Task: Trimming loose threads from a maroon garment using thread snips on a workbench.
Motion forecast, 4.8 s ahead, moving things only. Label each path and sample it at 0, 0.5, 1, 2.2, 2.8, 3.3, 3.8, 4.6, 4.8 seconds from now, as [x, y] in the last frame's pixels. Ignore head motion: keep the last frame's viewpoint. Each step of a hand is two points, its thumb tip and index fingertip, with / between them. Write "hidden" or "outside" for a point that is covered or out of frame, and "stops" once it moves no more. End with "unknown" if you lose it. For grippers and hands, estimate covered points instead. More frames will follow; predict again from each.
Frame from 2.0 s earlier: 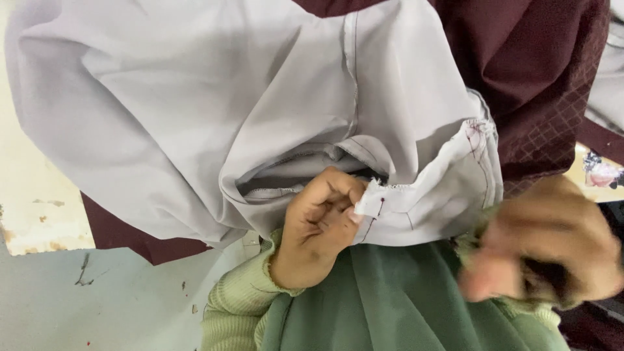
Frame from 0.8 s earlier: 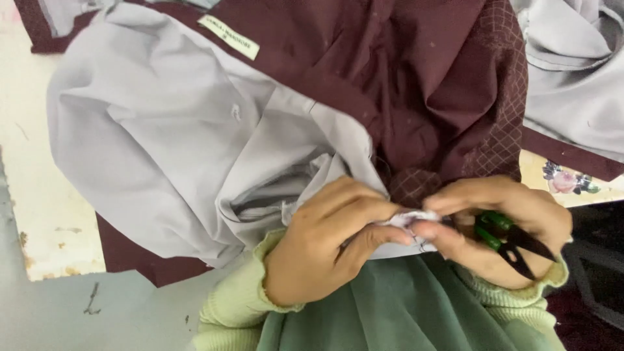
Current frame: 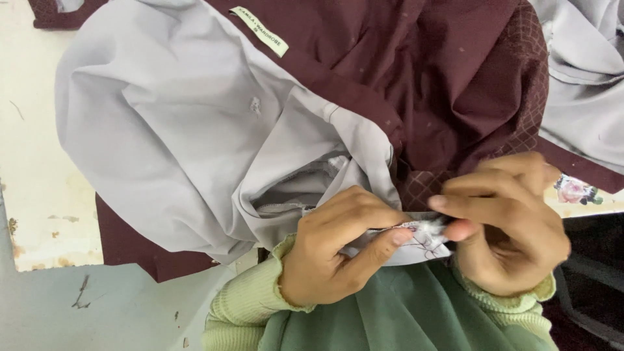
maroon garment with light grey lining: [312, 122] [311, 121] [301, 127] [306, 129] [303, 133] [298, 133] [306, 131] [286, 122] [286, 132]
green thread snips with black blades: [505, 279] [476, 299] [537, 240] [551, 239] [534, 273] [503, 271] [470, 267] [549, 266] [565, 266]
left hand: [402, 232]/[407, 227] [405, 230]/[402, 228] [399, 226]/[397, 228] [396, 216]/[392, 218] [396, 217]/[389, 219] [397, 218]/[389, 211] [394, 231]/[402, 227] [313, 190]/[324, 192] [356, 206]/[360, 205]
right hand: [455, 221]/[440, 204] [422, 245]/[430, 242] [466, 271]/[479, 241] [552, 288]/[545, 287] [509, 319]/[516, 239] [459, 268]/[483, 230] [411, 235]/[422, 221] [577, 272]/[588, 275] [535, 246]/[520, 248]

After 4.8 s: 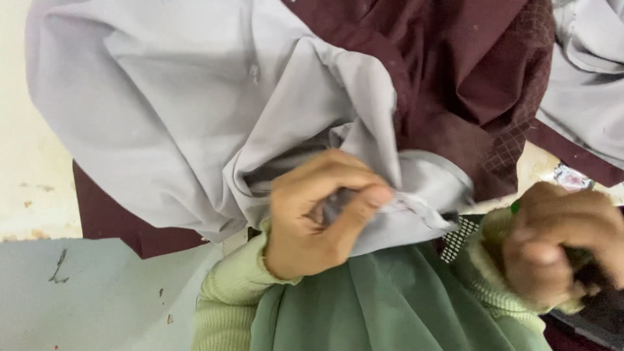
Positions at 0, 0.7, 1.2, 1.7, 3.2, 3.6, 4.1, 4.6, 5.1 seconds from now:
maroon garment with light grey lining: [307, 107] [302, 106] [299, 106] stops
green thread snips with black blades: [575, 263] [498, 319] [459, 304] [551, 309] [498, 283] [487, 281] [500, 232] [475, 204] [494, 220]
left hand: [381, 192]/[382, 192] [402, 211]/[403, 212] [398, 196]/[402, 197] [408, 221]/[413, 221] [401, 211]/[413, 210] [405, 207]/[413, 209] [403, 204]/[411, 200] [393, 196]/[408, 199] [308, 147]/[322, 152]
right hand: [546, 242]/[528, 244] [424, 283]/[451, 274] [410, 284]/[414, 263] [460, 276]/[473, 237] [431, 236]/[460, 225] [449, 221]/[464, 218] [427, 233]/[444, 193] [472, 213]/[475, 184] [408, 224]/[427, 180]

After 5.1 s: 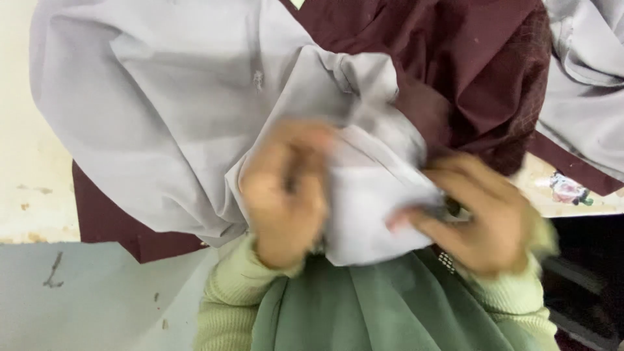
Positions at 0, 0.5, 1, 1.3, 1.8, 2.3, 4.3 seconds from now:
maroon garment with light grey lining: [302, 102] [336, 105] [341, 107] [335, 112] [314, 93] [321, 118] [314, 120]
green thread snips with black blades: [499, 221] [517, 238] [493, 180] [466, 187] [430, 244] [541, 276] hidden
left hand: [316, 144]/[329, 150] [436, 231]/[428, 213] [420, 206]/[448, 191] [423, 211]/[454, 199] [337, 148]/[330, 125] [396, 245]/[421, 243] [411, 209]/[421, 172]
right hand: [410, 224]/[430, 180] [441, 225]/[446, 210] [511, 186]/[492, 161] [467, 198]/[491, 166] [390, 257]/[396, 215] [496, 243]/[464, 232] [470, 167]/[458, 128]

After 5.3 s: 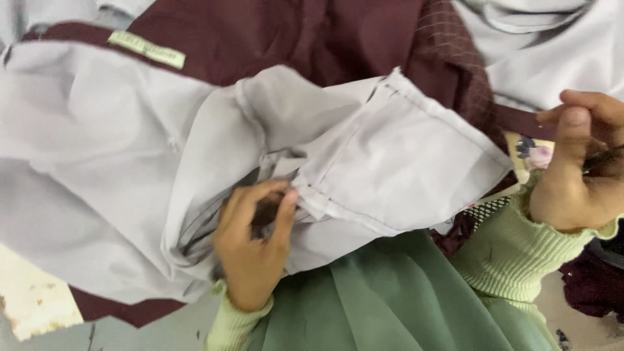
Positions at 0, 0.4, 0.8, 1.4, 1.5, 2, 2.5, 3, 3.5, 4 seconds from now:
maroon garment with light grey lining: [283, 141] [231, 156] [208, 188] [186, 203] [186, 204] [175, 208] [195, 190] [206, 187] [194, 175] [38, 259]
green thread snips with black blades: [600, 161] [538, 194] [482, 224] [326, 275] [295, 285] [319, 245] [335, 280] [334, 248] [387, 201] [345, 205]
left hand: [295, 195]/[287, 185] [115, 247]/[114, 247] [242, 265]/[216, 252] [229, 272]/[241, 259] [232, 275]/[246, 262] [224, 278]/[246, 264] [237, 284]/[241, 272] [221, 283]/[223, 264] [159, 316]/[179, 267] unknown

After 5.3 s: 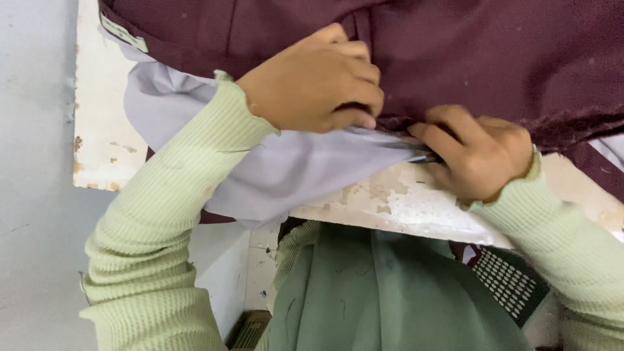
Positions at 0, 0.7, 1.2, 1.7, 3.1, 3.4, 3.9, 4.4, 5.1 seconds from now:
maroon garment with light grey lining: [390, 78] [390, 72] [400, 98] [577, 138] [337, 115] [327, 118] [325, 108] [334, 107] [331, 118]
green thread snips with black blades: [425, 156] [514, 154] outside outside [531, 222] [528, 236] [523, 264] [480, 207] hidden
left hand: [378, 125]/[366, 116] [406, 102]/[362, 78] [278, 214]/[302, 239] [209, 200]/[213, 163] [406, 301]/[415, 312] [461, 296]/[430, 272] [420, 227]/[448, 247] [428, 219]/[465, 226] [385, 316]/[409, 279]
right hand: [411, 140]/[417, 129] [474, 122]/[512, 100] outside outside [481, 219]/[481, 176] [433, 287]/[447, 263] [452, 245]/[455, 226] [479, 229]/[482, 183] [440, 218]/[429, 189]

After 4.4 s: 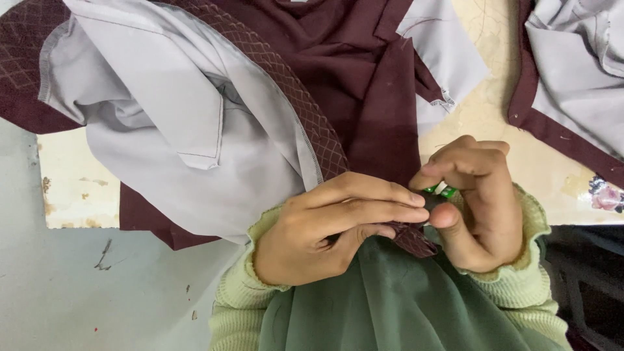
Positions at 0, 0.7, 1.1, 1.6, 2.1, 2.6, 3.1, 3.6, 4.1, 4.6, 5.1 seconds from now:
maroon garment with light grey lining: [278, 117] [277, 129] [279, 168] [295, 146] [315, 135] [313, 132] [298, 127] [275, 125] [270, 122] [284, 125] [302, 122]
green thread snips with black blades: [436, 193] hidden hidden hidden hidden [514, 237] [578, 188] [539, 237] [539, 242] [481, 226] [531, 250]
left hand: [388, 213]/[416, 216] [340, 319]/[368, 277] [320, 210]/[243, 189] [378, 218]/[332, 193] [214, 151]/[194, 145] [459, 223]/[453, 160] [417, 219]/[442, 213] [419, 237]/[434, 190] [421, 245]/[437, 190] [436, 235]/[451, 156] [420, 226]/[425, 216]
right hand: [436, 216]/[436, 170] [404, 209]/[389, 182] unknown

